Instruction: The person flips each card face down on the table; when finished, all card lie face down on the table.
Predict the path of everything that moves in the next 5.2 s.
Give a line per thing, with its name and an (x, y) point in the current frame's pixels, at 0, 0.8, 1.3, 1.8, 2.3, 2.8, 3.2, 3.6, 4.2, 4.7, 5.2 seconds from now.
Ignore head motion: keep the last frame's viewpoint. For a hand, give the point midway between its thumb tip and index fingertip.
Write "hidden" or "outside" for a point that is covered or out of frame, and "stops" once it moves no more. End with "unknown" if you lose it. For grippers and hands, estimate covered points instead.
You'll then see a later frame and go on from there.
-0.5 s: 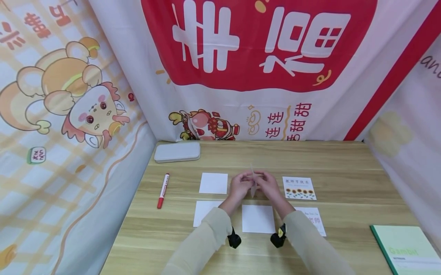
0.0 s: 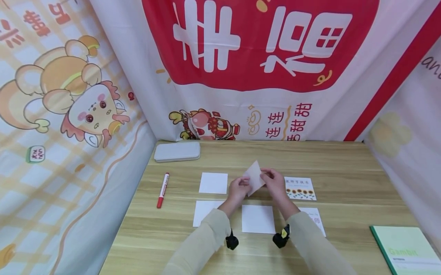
sunflower card: (300, 188) (300, 188) (300, 188) (300, 188) (299, 187) (297, 186) (296, 184) (292, 181) (290, 180) (294, 181) (295, 187)
left hand: (247, 183) (239, 185) (239, 188) (248, 184) (277, 188) (281, 189) (282, 185) (283, 181) (288, 185) (279, 188) (280, 188)
right hand: (257, 172) (267, 185) (266, 187) (297, 183) (309, 189) (307, 189) (303, 186) (292, 179) (292, 175) (304, 177) (306, 187)

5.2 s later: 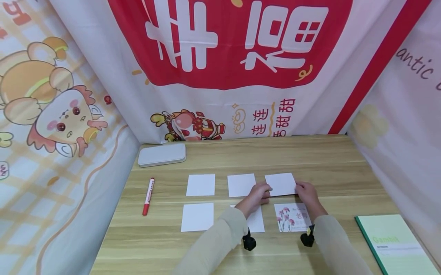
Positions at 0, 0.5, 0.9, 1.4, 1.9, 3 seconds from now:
pink carnation card: (293, 217) (293, 217) (294, 218) (292, 218) (284, 212) (293, 209)
left hand: (267, 186) (270, 200) (273, 206) (272, 207) (269, 198) (278, 211)
right hand: (293, 183) (305, 201) (302, 208) (298, 209) (285, 204) (304, 204)

